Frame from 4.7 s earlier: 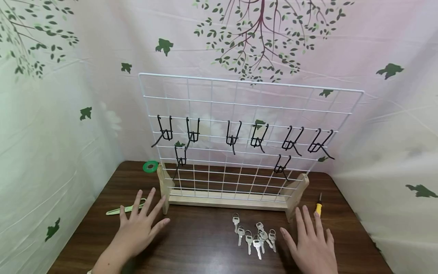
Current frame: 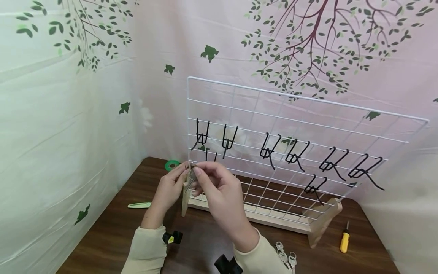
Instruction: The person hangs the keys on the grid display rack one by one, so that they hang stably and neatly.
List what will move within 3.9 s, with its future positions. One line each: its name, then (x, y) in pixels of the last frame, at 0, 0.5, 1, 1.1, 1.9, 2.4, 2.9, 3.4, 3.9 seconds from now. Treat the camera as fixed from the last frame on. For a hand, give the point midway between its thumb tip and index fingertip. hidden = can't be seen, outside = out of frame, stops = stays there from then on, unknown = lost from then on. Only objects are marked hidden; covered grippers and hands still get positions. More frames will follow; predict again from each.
silver key with ring: (191, 177) (186, 150) (192, 146) (193, 145) (220, 159) stops
silver key with ring: (271, 262) (271, 262) (271, 262) (271, 262) (271, 262) (271, 262) (271, 262) (267, 239) (265, 243)
left hand: (191, 168) (193, 159) (193, 157) (194, 157) (193, 164) (193, 173) (193, 173) (194, 164) (195, 164)
right hand: (196, 170) (196, 148) (199, 144) (200, 144) (218, 163) (250, 216) (269, 237) (265, 240) (267, 241)

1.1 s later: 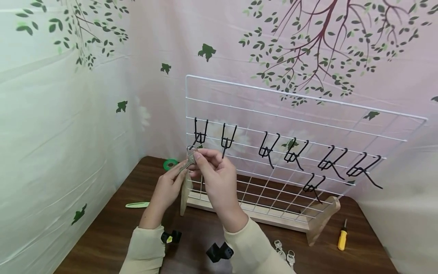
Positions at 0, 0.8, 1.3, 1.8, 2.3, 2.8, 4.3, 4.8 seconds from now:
silver key with ring: (188, 161) (222, 181) stops
silver key with ring: outside outside outside outside (273, 260) (271, 265) (270, 265) (268, 268)
left hand: (189, 166) (189, 175) (188, 185) (188, 185) (190, 174) stops
right hand: (197, 154) (217, 176) (254, 236) (273, 254) (267, 254) (269, 256) (265, 253) (264, 255)

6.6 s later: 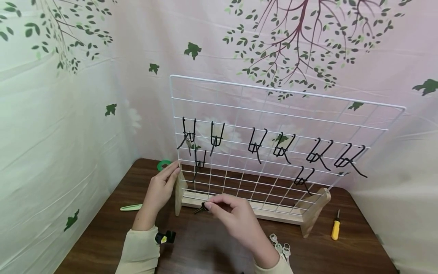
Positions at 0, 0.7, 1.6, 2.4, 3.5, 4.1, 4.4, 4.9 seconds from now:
silver key with ring: (202, 209) (199, 194) (192, 187) (197, 173) stops
right hand: (207, 206) (202, 187) (197, 178) (268, 200) (290, 253) stops

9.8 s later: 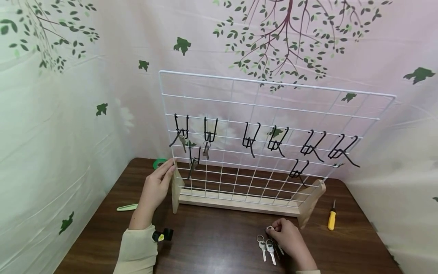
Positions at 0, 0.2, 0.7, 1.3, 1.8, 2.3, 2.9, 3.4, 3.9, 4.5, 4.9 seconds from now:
silver key with ring: (270, 230) (271, 229) (268, 231) (265, 216) (246, 214) (223, 219) (216, 205) (224, 188) (224, 163) stops
right hand: (274, 233) (274, 233) (273, 234) (269, 220) (253, 208) (244, 198) (246, 183) (250, 172) (278, 187) (275, 226) (259, 248)

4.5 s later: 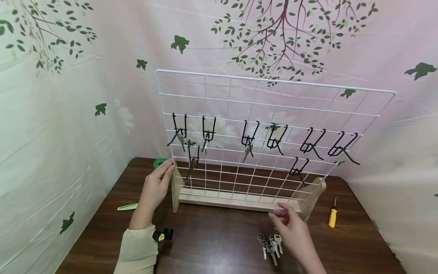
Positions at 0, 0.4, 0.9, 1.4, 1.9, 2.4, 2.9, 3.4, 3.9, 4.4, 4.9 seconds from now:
silver key with ring: (264, 246) (259, 235) (257, 236) (257, 240) (251, 233) (250, 199) (269, 169) (267, 161) (272, 155) stops
right hand: (277, 212) (262, 234) (262, 236) (260, 239) (256, 230) (256, 198) (278, 169) (277, 159) (281, 162) (287, 196) (284, 223)

